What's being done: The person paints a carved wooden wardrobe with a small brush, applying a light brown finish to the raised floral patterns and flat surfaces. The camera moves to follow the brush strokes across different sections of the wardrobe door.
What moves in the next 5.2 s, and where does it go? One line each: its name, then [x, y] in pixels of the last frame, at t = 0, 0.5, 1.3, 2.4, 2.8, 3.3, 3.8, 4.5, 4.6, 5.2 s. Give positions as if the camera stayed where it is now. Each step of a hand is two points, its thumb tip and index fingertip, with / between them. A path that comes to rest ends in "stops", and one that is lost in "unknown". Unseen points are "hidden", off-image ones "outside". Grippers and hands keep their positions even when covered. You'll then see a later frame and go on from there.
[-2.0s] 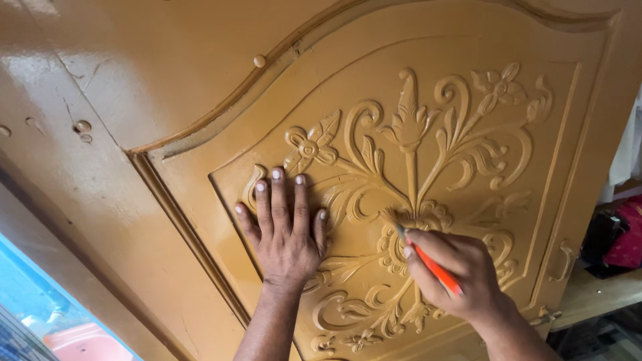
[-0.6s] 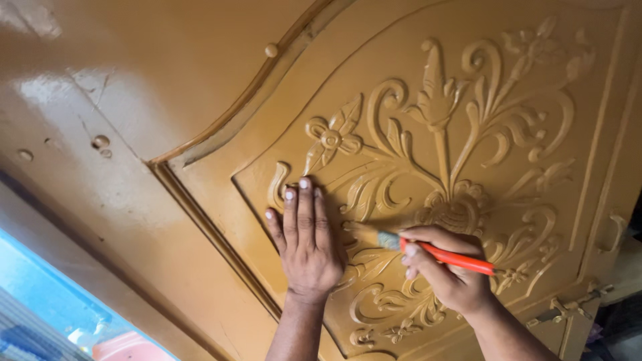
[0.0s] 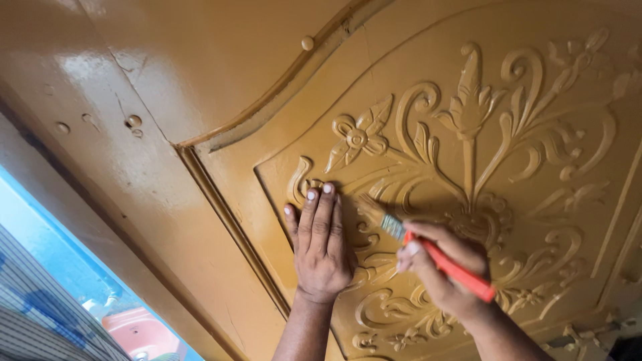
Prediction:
small paintbrush with red-orange handle: [425, 248] [452, 251] [488, 258] [510, 270] [514, 264] [504, 274] [501, 277] [510, 276] [496, 267] [510, 284]
left hand: [332, 232]/[333, 195] [338, 226]/[341, 194] [361, 215]/[335, 189] stops
right hand: [422, 248]/[418, 226] [436, 252]/[429, 233] [472, 247]/[467, 231] [496, 260]/[494, 243] [502, 260]/[500, 241] [492, 263]/[494, 246] [488, 264]/[492, 247] [490, 268]/[492, 249] [476, 270]/[479, 252] [489, 280]/[490, 264]

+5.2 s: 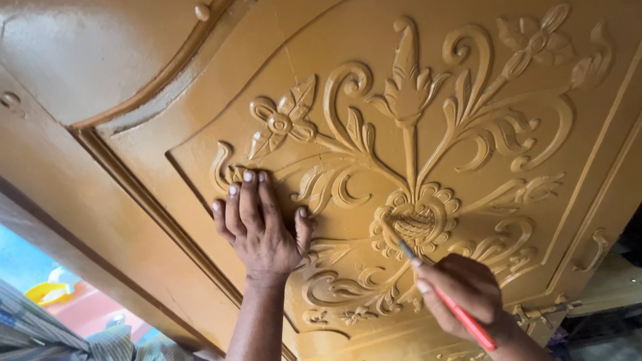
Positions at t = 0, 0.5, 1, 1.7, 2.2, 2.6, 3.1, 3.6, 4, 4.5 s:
small paintbrush with red-orange handle: [434, 283] [438, 261] [441, 280] [417, 293] [432, 287] [412, 288] [408, 299] [383, 294] [380, 298] [344, 297]
left hand: [301, 207]/[262, 176] [302, 206]/[262, 176] [301, 207]/[264, 176] [301, 207]/[266, 176] [298, 207]/[264, 175] [297, 207]/[263, 174] [299, 207]/[265, 174] [266, 216]/[266, 187] [233, 212]/[227, 183] [222, 213]/[229, 184]
right hand: [418, 276]/[416, 262] [428, 263]/[427, 244] [422, 265]/[420, 249] [403, 280]/[400, 264] [418, 273]/[415, 260] [402, 281]/[400, 267] [392, 288]/[390, 272] [376, 292]/[373, 273] [370, 287]/[364, 272] [342, 295]/[336, 276]

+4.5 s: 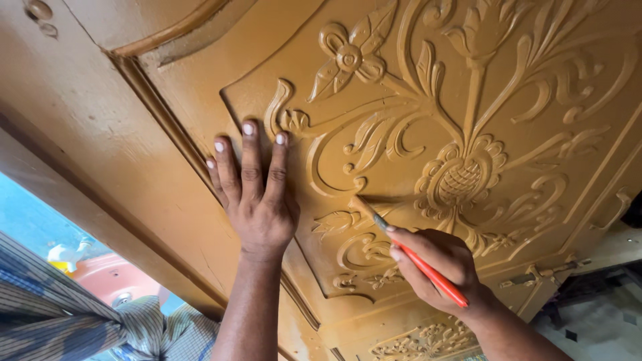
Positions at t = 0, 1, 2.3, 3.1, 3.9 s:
small paintbrush with red-orange handle: [408, 252] [395, 261] [381, 273] [366, 277] [383, 274]
left hand: [271, 169]/[280, 135] [273, 191]/[283, 151] [276, 195]/[280, 158] stops
right hand: [404, 251]/[400, 230] [390, 260]/[384, 242] [373, 265]/[366, 251] [357, 271]/[352, 255] [368, 267]/[363, 254]

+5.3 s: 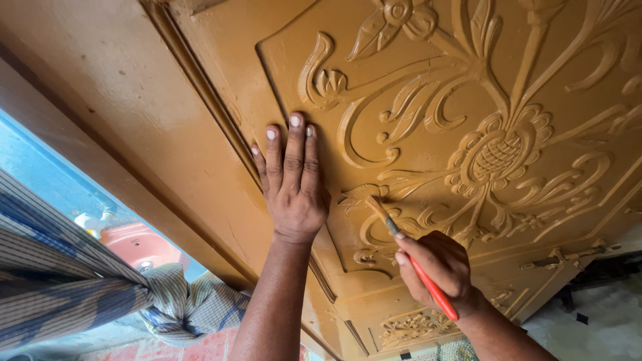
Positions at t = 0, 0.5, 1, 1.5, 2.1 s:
small paintbrush with red-orange handle: [412, 259] [448, 239] [441, 251] [442, 243] [490, 231]
right hand: [406, 248]/[405, 237] [431, 233]/[430, 220] [429, 245]/[431, 231] [431, 238]/[436, 223] [474, 224]/[477, 209]

